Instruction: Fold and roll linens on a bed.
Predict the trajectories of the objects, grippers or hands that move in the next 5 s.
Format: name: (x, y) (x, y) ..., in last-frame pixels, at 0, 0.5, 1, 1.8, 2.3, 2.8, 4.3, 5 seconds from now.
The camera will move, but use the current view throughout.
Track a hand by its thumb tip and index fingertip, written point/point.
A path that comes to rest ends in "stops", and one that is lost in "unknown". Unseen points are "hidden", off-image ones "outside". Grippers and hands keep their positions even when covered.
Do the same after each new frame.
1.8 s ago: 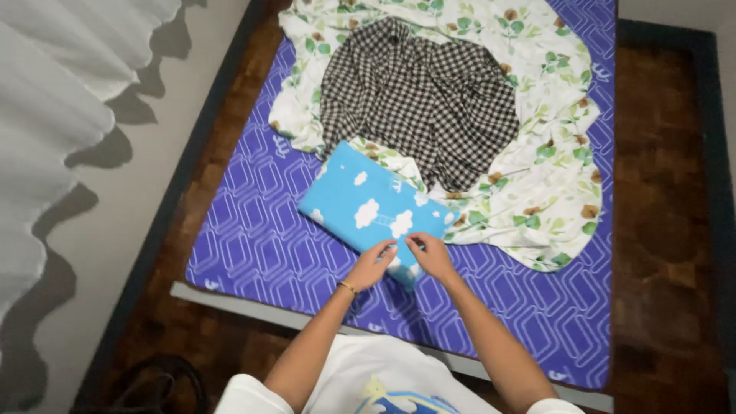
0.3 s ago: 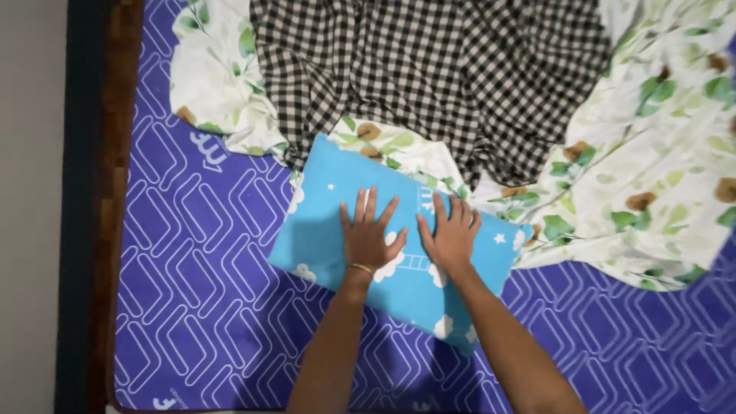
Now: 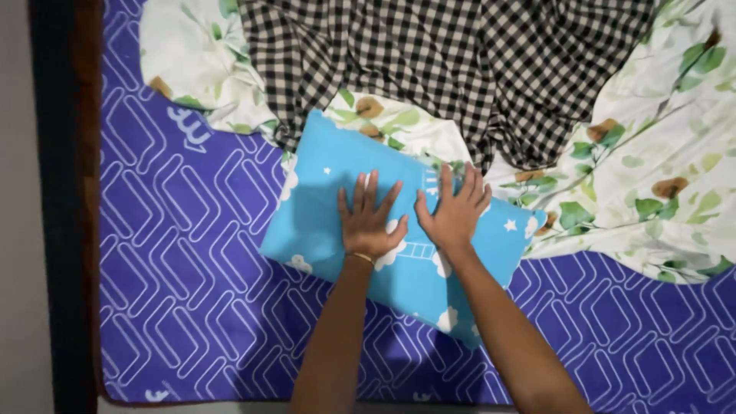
white leaf-print pillowcase: (403, 127) (403, 127) (406, 142) (486, 246) (418, 318) (439, 356) (472, 313) (465, 341)
left hand: (405, 217)/(401, 183) (403, 221)/(401, 189) (403, 209)/(395, 168) (401, 174)/(400, 142) (273, 328)/(272, 288) (268, 265)/(261, 239) (325, 242)/(315, 209) (307, 277)/(300, 227)
right hand: (418, 192)/(443, 165) (431, 181)/(447, 169) (458, 190)/(448, 181) (494, 270)/(475, 246) (545, 305)/(557, 284) outside/(581, 409) (658, 394)/(653, 353) (635, 392)/(640, 366)

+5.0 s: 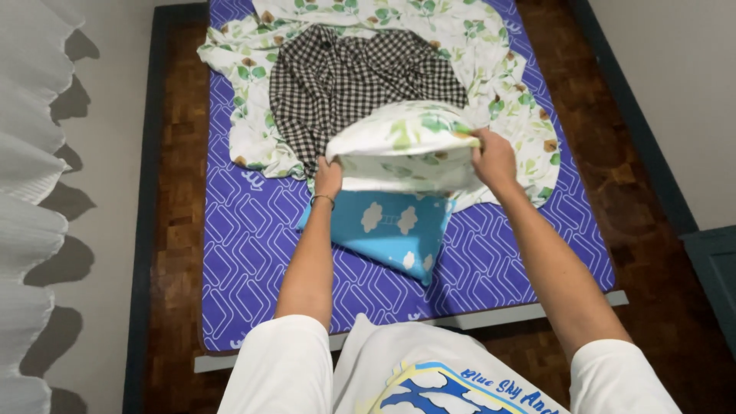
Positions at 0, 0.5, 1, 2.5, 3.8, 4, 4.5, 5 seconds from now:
white leaf-print pillowcase: (405, 146) (417, 140) (411, 116) (407, 149) (371, 110) (372, 123) (365, 159) (364, 157)
left hand: (335, 165)/(328, 157) (345, 168)/(339, 168) (342, 146)/(333, 143) (344, 177)/(338, 187) (354, 200)/(348, 182) (316, 185)/(314, 195) (328, 203)/(323, 204) (332, 227)/(326, 226)
right hand: (477, 147)/(471, 135) (484, 162)/(488, 153) (479, 134)/(475, 104) (478, 184)/(473, 168) (397, 124)/(387, 102) (429, 132)/(424, 108) (431, 202)/(434, 191) (418, 201)/(422, 206)

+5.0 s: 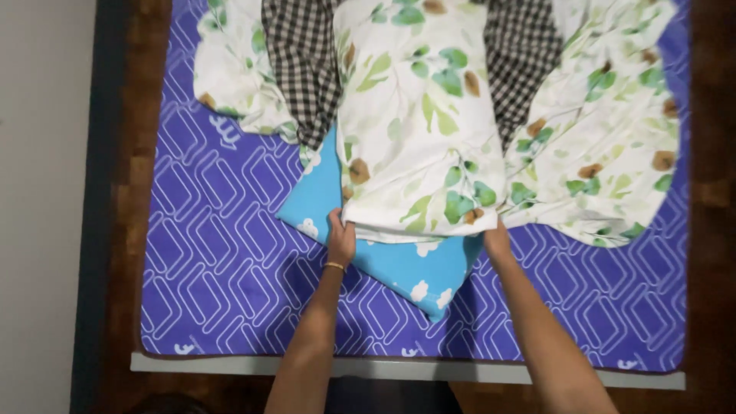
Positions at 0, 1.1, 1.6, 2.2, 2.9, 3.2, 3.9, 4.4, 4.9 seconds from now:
blue cloud-print pillow: (391, 259) (391, 259) (391, 259) (391, 259) (394, 188) (398, 192) (432, 218) (440, 240) (435, 219)
white leaf-print pillowcase: (416, 115) (415, 136) (421, 135) (443, 136) (442, 132) (440, 136) (424, 125) (427, 134) (412, 132)
left hand: (349, 220)/(341, 210) (322, 141)/(323, 139) (343, 160)/(322, 143) (404, 136)/(400, 128) (385, 113)/(384, 108) (380, 121)/(379, 117) (369, 125)/(367, 123) (366, 122)/(368, 118) (347, 147)/(350, 141)
right hand: (483, 210)/(484, 209) (452, 202)/(455, 196) (440, 174)/(473, 153) (464, 173)/(482, 166) (391, 179)/(425, 161) (407, 179)/(423, 182) (479, 214)/(476, 226) (489, 233)/(483, 244) (490, 210)/(483, 221)

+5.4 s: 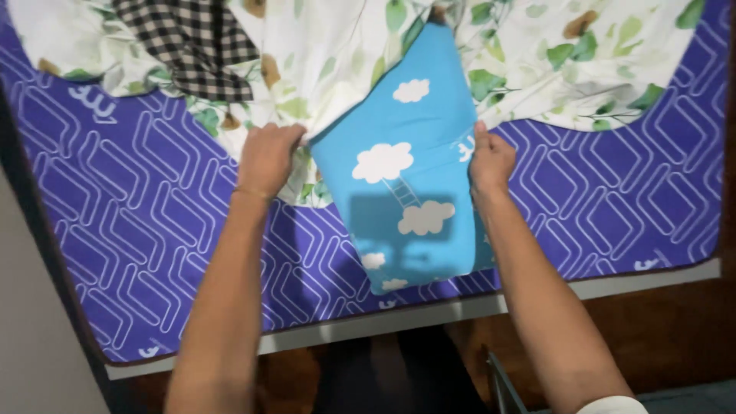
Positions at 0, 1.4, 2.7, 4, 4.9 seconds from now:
blue cloud-print pillow: (403, 167) (403, 170) (401, 166) (427, 175) (405, 176)
white leaf-print pillowcase: (333, 55) (314, 51) (357, 57) (380, 74) (376, 81)
left hand: (297, 136)/(302, 140) (382, 82)/(367, 57) (359, 121)/(357, 105) (296, 161)/(292, 143) (312, 149)/(310, 141)
right hand: (478, 127)/(472, 141) (404, 156)/(448, 134) (426, 119)/(433, 135) (470, 127)/(469, 147) (329, 205)/(363, 167)

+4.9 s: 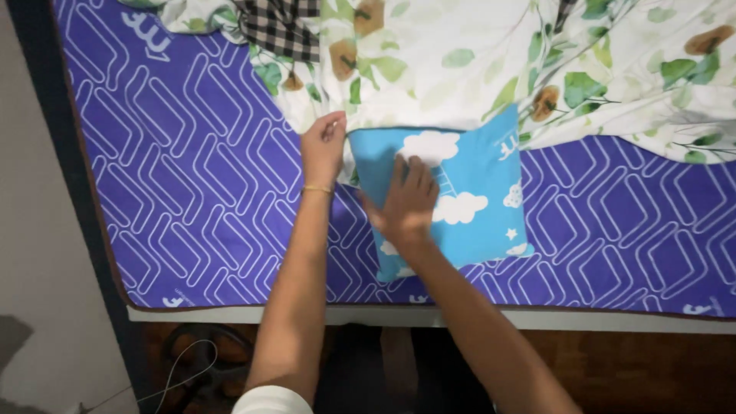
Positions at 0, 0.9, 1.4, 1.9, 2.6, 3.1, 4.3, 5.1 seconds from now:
blue cloud-print pillow: (443, 173) (454, 147) (369, 111) (349, 105) (347, 116) (349, 117) (330, 121) (316, 114)
white leaf-print pillowcase: (425, 60) (470, 17) (539, 5) outside outside (440, 4) (451, 49) (449, 48)
left hand: (344, 125)/(343, 115) (429, 69)/(429, 57) (499, 108)/(499, 118) (411, 151)/(401, 114) (393, 142)/(397, 128) (395, 143)/(398, 126) (397, 140)/(397, 137) (379, 61)/(383, 60)
right hand: (355, 190)/(399, 156) (444, 199)/(477, 112) (445, 189)/(465, 138) (476, 142)/(476, 136) (499, 72)/(504, 67) (502, 73)/(503, 74) (412, 158)/(414, 155) (421, 158)/(427, 155)

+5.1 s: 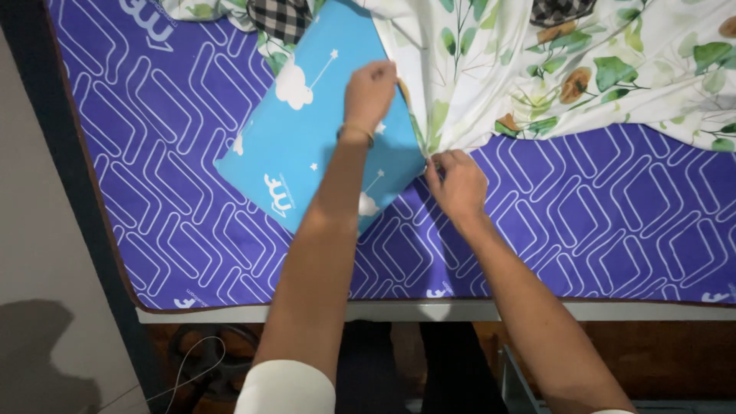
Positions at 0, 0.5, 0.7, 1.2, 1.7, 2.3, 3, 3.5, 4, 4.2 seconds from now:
blue cloud-print pillow: (328, 121) (346, 128) (348, 127) (348, 141) (339, 155) (329, 169) (421, 159) (405, 150) (405, 151) (410, 153)
white leaf-print pillowcase: (460, 58) (462, 51) (457, 51) (428, 47) (414, 56) (402, 61) (400, 46) (398, 39) (399, 46) (400, 48)
left hand: (390, 69)/(394, 67) (369, 15)/(374, 32) (352, 0)/(352, 6) (339, 105)/(337, 111) (321, 100)/(317, 106) (312, 131)/(307, 130) (339, 145)/(341, 149) (315, 90)/(307, 70) (305, 90)/(312, 87) (302, 145)/(316, 135)
right hand: (430, 164)/(436, 161) (412, 127)/(423, 110) (420, 123)/(421, 119) (425, 121)/(434, 102) (386, 178)/(394, 172) (392, 173)/(399, 164) (480, 75)/(514, 52) (419, 114)/(417, 91) (412, 104)/(413, 102) (412, 107)/(414, 106)

